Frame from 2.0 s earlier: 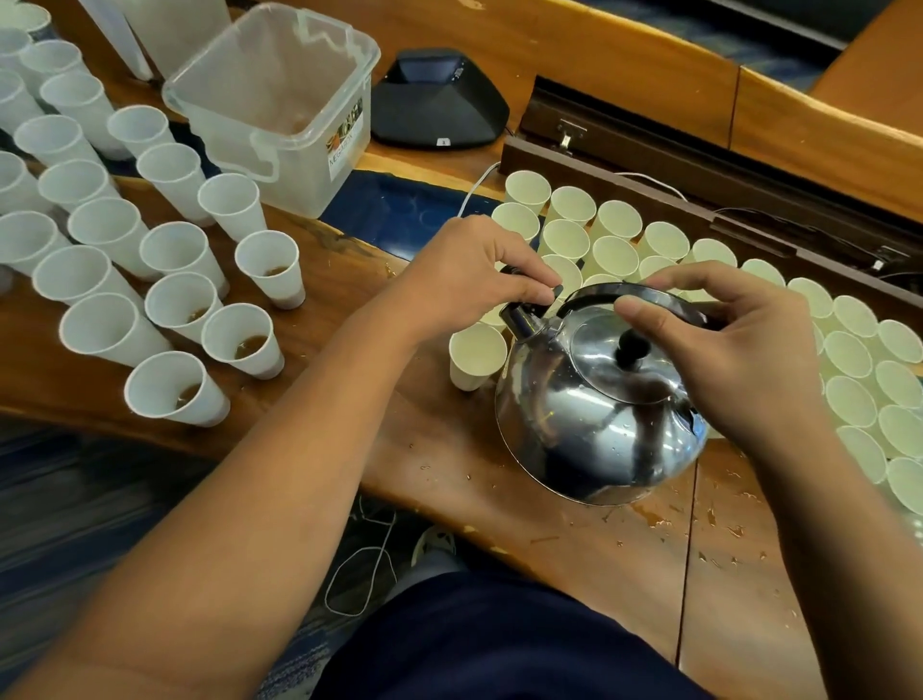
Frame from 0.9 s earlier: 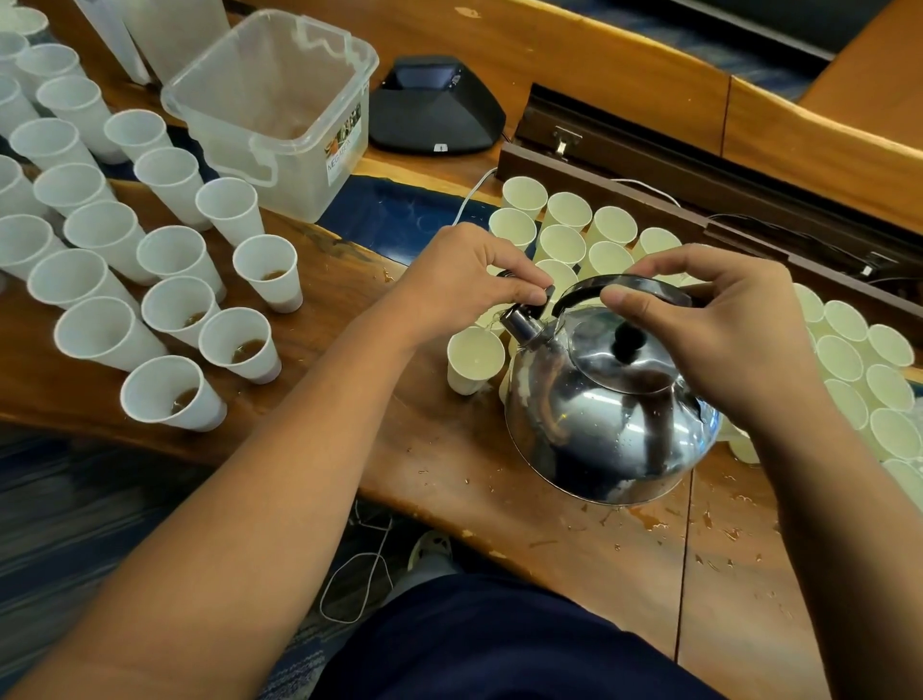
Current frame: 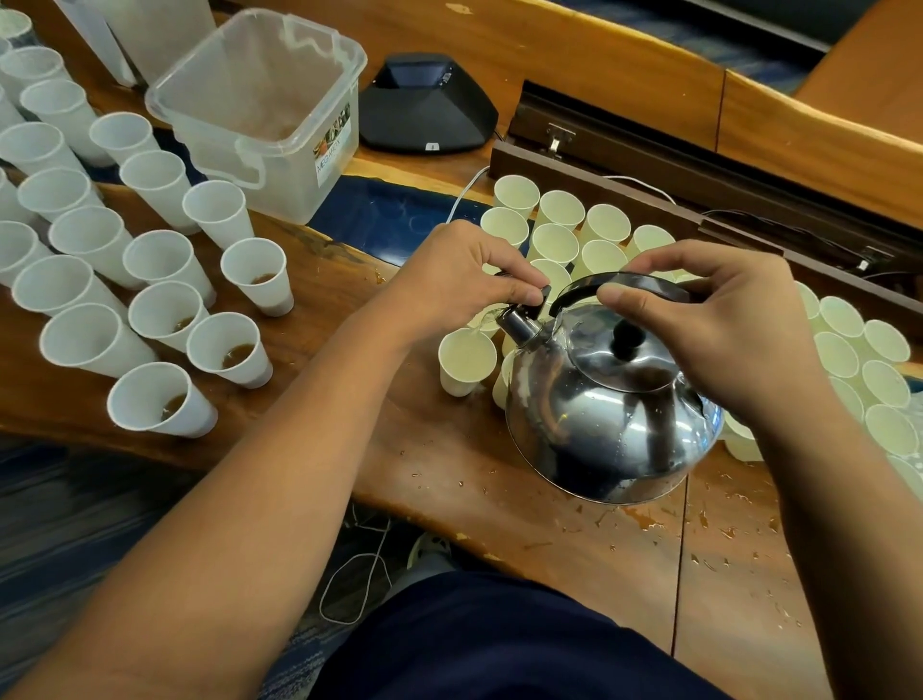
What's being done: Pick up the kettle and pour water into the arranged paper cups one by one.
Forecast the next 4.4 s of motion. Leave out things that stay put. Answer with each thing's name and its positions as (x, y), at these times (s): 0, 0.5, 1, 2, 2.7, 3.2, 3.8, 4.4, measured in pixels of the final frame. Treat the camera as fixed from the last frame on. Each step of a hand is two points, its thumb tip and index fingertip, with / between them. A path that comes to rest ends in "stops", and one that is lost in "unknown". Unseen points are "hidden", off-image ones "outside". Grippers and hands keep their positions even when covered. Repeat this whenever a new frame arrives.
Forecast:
stainless steel kettle with black handle: (613, 394) (611, 395) (705, 297) (697, 188) (692, 193) (695, 194) (691, 196) (698, 216)
left hand: (540, 291)/(550, 275) (547, 286)/(561, 267) (659, 166)/(668, 154) (663, 95)/(672, 92) (645, 114)/(654, 111) (645, 115)/(656, 113) (651, 112)/(661, 109) (654, 127)/(664, 123)
right hand: (603, 289)/(619, 272) (628, 285)/(639, 269) (782, 143)/(784, 141) (730, 60)/(740, 66) (704, 75)/(712, 80) (704, 77)/(713, 82) (711, 78)/(720, 82) (722, 94)/(730, 94)

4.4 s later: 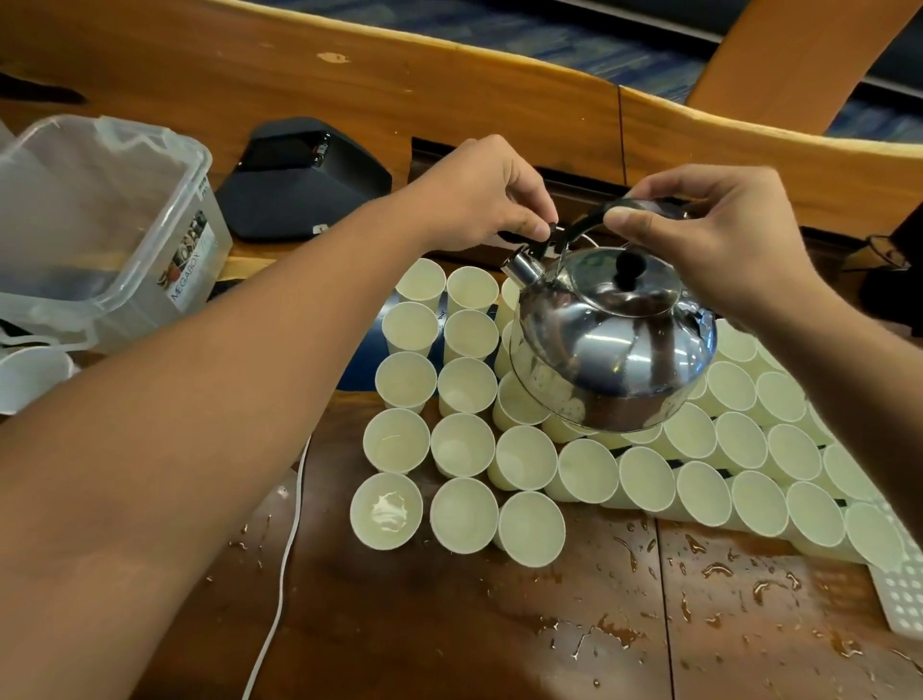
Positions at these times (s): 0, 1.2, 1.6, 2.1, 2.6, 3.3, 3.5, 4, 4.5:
stainless steel kettle with black handle: (613, 333) (607, 373) (608, 372) (626, 400) (625, 448) (630, 452) (629, 452) (617, 450) (624, 464)
left hand: (546, 229)/(556, 222) (531, 268)/(541, 258) (537, 261)/(548, 253) (549, 277)/(561, 267) (540, 323)/(556, 316) (536, 332)/(550, 322) (535, 331)/(551, 323) (536, 326)/(550, 317) (544, 334)/(558, 326)
right hand: (611, 209)/(620, 200) (586, 249)/(598, 246) (596, 248)/(609, 243) (623, 270)/(635, 260) (611, 324)/(627, 311) (604, 329)/(615, 301) (605, 331)/(615, 309) (605, 331)/(616, 314) (619, 344)/(631, 323)

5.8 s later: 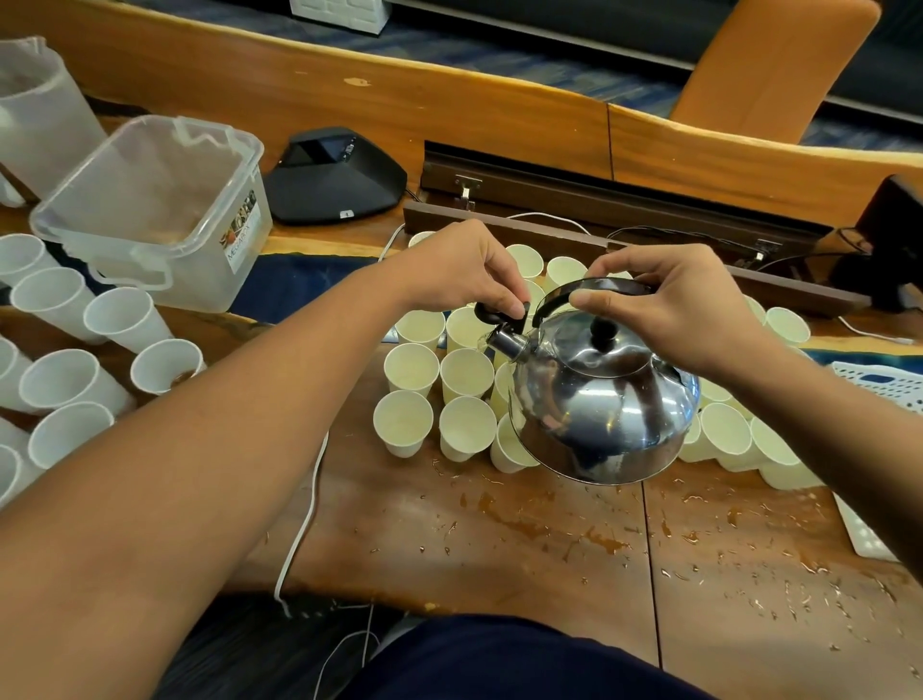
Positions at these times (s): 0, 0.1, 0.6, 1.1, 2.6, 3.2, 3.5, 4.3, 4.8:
stainless steel kettle with black handle: (603, 391) (605, 391) (610, 392) (602, 390) (618, 471) (610, 475) (622, 459) (652, 284) (627, 252)
left hand: (520, 307)/(531, 300) (520, 306)/(531, 299) (524, 308)/(534, 300) (528, 302)/(539, 293) (522, 376)/(532, 366) (524, 375)/(534, 366) (546, 350)/(557, 340) (601, 186)/(610, 180) (580, 175)/(586, 171)
right hand: (575, 298)/(579, 281) (575, 297)/(580, 281) (579, 298)/(584, 282) (589, 292)/(593, 278) (582, 379)/(590, 360) (590, 380)/(594, 369) (628, 359)/(627, 335) (662, 167)/(669, 171) (624, 149)/(632, 151)

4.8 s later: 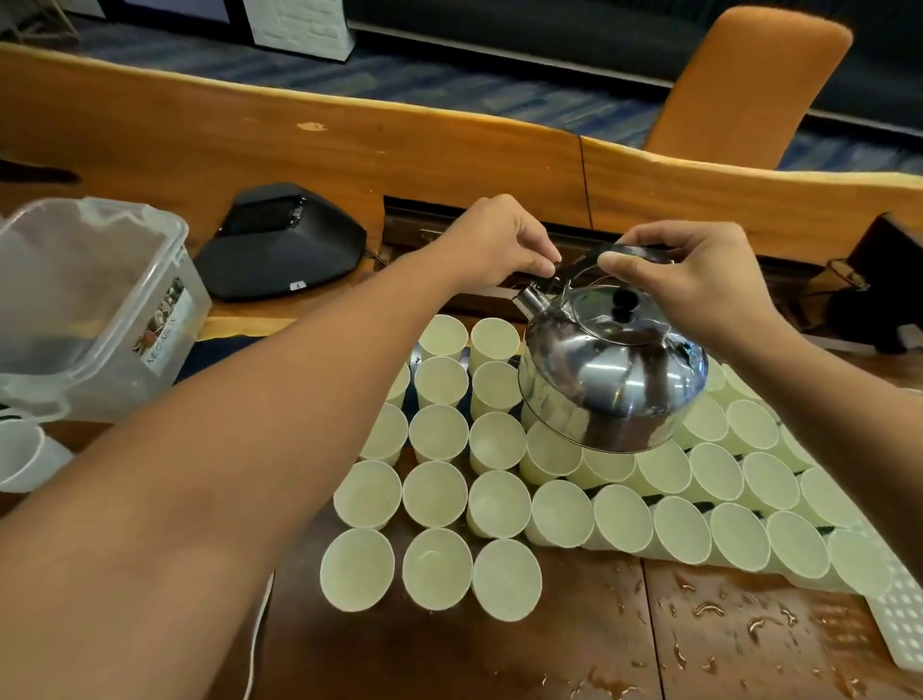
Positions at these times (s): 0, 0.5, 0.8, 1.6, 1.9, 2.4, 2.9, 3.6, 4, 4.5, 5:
stainless steel kettle with black handle: (613, 364) (614, 356) (621, 361) (613, 359) (618, 359) (636, 406) (632, 430) (630, 427) (633, 433) (633, 441) (655, 480)
left hand: (552, 267)/(559, 260) (548, 272)/(555, 267) (552, 276)/(560, 270) (553, 268)/(561, 262) (562, 258)/(569, 253) (571, 289)/(579, 283) (563, 319)/(571, 310) (555, 328)/(561, 320) (557, 333)/(563, 325) (565, 333)/(573, 324) (576, 357)/(586, 347)
right hand: (603, 251)/(612, 248) (592, 250)/(600, 249) (597, 254)/(605, 256) (599, 247)/(608, 249) (615, 244)/(623, 247) (635, 277)/(642, 280) (622, 309)/(630, 309) (602, 316)/(611, 306) (604, 320)/(613, 314) (623, 327)/(631, 321) (652, 361)/(660, 353)

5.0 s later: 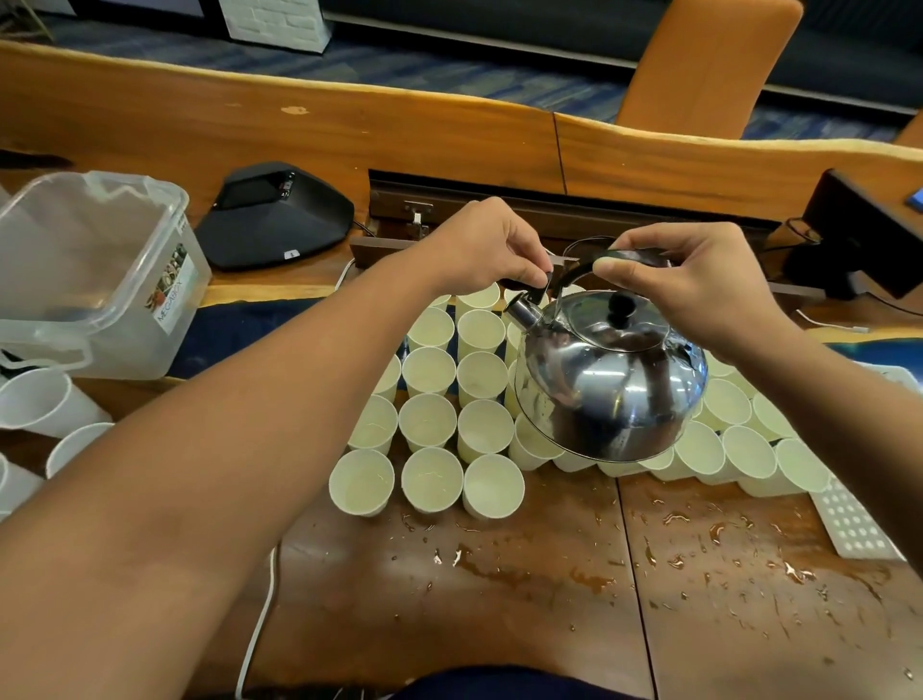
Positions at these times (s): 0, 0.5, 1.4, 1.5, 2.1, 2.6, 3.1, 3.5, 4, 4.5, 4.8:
stainless steel kettle with black handle: (610, 371) (610, 398) (608, 400) (608, 400) (612, 424) (633, 477) (628, 479) (629, 480) (628, 488) (639, 532) (638, 546)
left hand: (542, 277)/(550, 270) (533, 312)/(543, 304) (528, 319)/(535, 312) (529, 317)/(535, 312) (535, 331)/(543, 323) (542, 376)/(552, 364) (533, 386)/(542, 374) (529, 386)/(540, 374) (539, 386)/(548, 375) (548, 423)/(557, 411) (543, 440)/(553, 427)
right hand: (599, 262)/(607, 259) (584, 295)/(590, 285) (573, 302)/(578, 299) (575, 302)/(579, 299) (589, 322)/(596, 313) (602, 374)/(607, 357) (587, 381)/(593, 368) (583, 384)/(589, 372) (598, 391)/(604, 375) (619, 431)/(621, 419) (610, 449)/(616, 444)

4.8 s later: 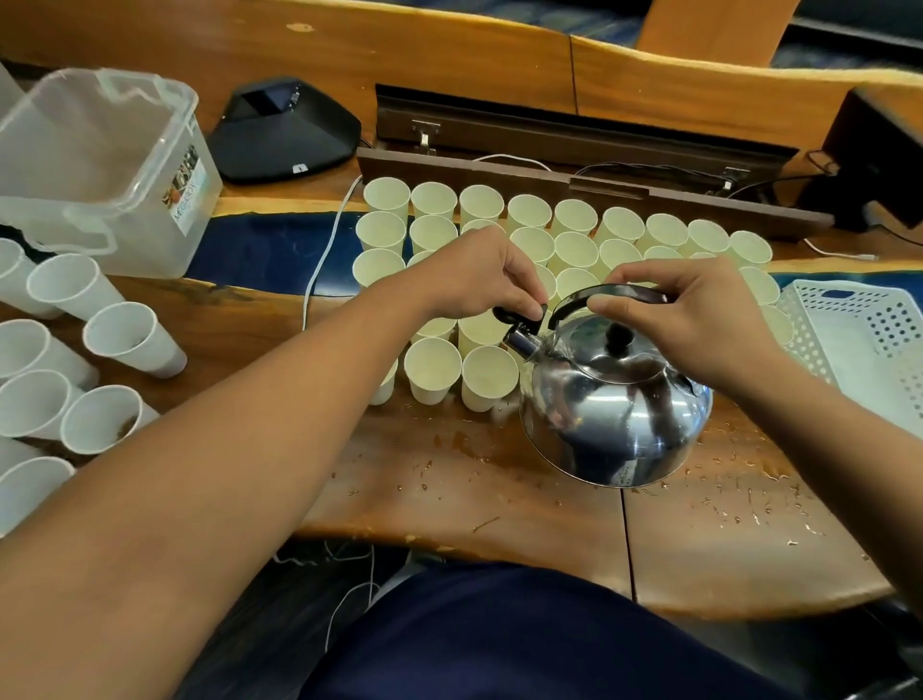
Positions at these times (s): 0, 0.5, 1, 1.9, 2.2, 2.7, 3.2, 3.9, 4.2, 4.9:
stainless steel kettle with black handle: (616, 394) (614, 401) (621, 398) (635, 332) (658, 255) (643, 199) (644, 189) (645, 197) stops
left hand: (536, 309)/(545, 299) (532, 318)/(543, 308) (536, 315)/(545, 305) (569, 229)/(579, 221) (602, 153)/(610, 147) (592, 118)/(600, 114) (593, 120)/(599, 117) (588, 128)/(595, 126) (586, 130)/(596, 128) (597, 119)/(604, 117)
right hand: (594, 299)/(600, 298) (588, 306)/(594, 298) (587, 303)/(596, 298) (642, 204)/(651, 197) (671, 118)/(674, 130) (648, 82)/(652, 100) (636, 81)/(641, 93) (627, 92)/(634, 98) (625, 93)/(632, 102) (641, 89)/(648, 96)

